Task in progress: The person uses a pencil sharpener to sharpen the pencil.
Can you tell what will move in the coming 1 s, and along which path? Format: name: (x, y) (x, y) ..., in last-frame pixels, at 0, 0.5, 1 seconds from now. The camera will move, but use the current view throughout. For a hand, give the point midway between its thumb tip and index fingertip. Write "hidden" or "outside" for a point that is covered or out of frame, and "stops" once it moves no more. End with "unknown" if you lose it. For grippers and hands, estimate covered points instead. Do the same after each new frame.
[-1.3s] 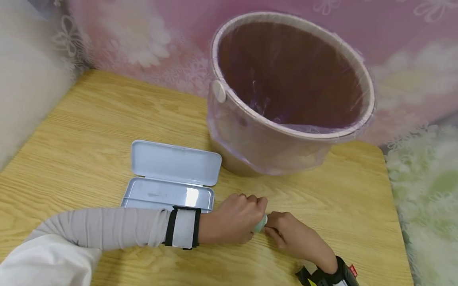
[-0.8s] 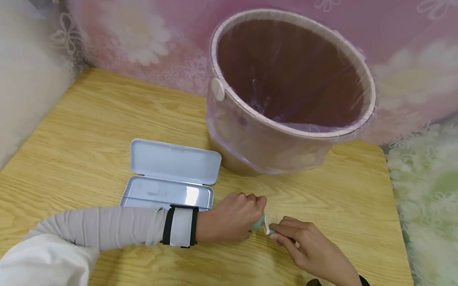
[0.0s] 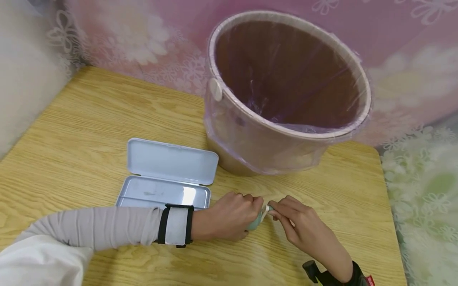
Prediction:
right hand: (272, 209) (264, 208) (261, 238)

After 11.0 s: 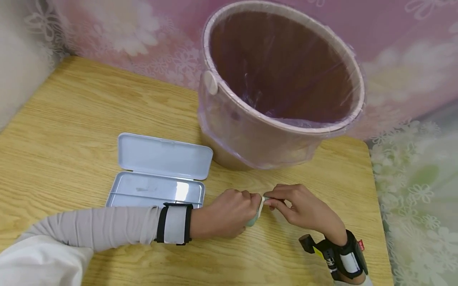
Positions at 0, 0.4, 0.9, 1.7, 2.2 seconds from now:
right hand: (268, 203) (261, 203) (259, 225) (267, 202) (260, 206)

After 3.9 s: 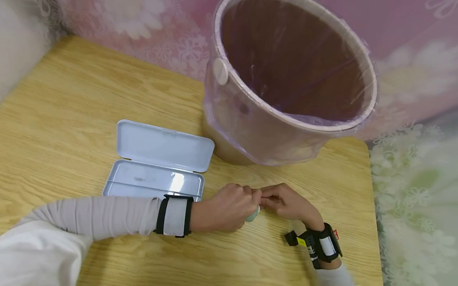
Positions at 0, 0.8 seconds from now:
right hand: (258, 202) (267, 218)

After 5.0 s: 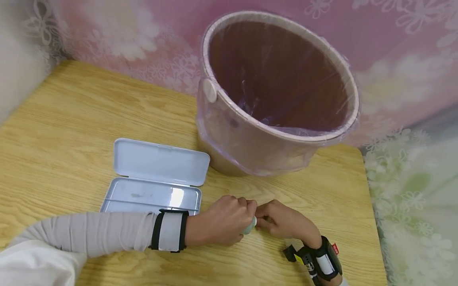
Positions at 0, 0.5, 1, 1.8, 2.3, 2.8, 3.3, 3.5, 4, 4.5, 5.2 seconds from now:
right hand: (258, 225) (264, 242) (263, 207) (261, 229) (265, 251) (265, 221) (257, 218) (256, 228) (265, 240) (256, 222) (264, 215)

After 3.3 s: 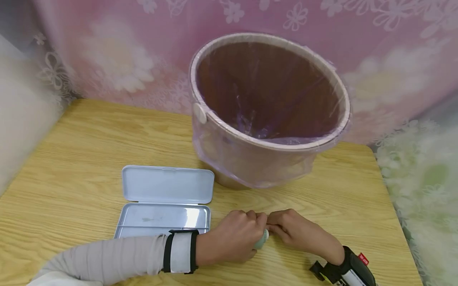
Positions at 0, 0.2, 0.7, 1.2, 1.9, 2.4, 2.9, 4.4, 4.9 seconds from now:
right hand: (268, 229) (268, 240) (277, 251) (267, 234) (273, 226) (270, 237) (277, 254) (274, 259) (272, 220)

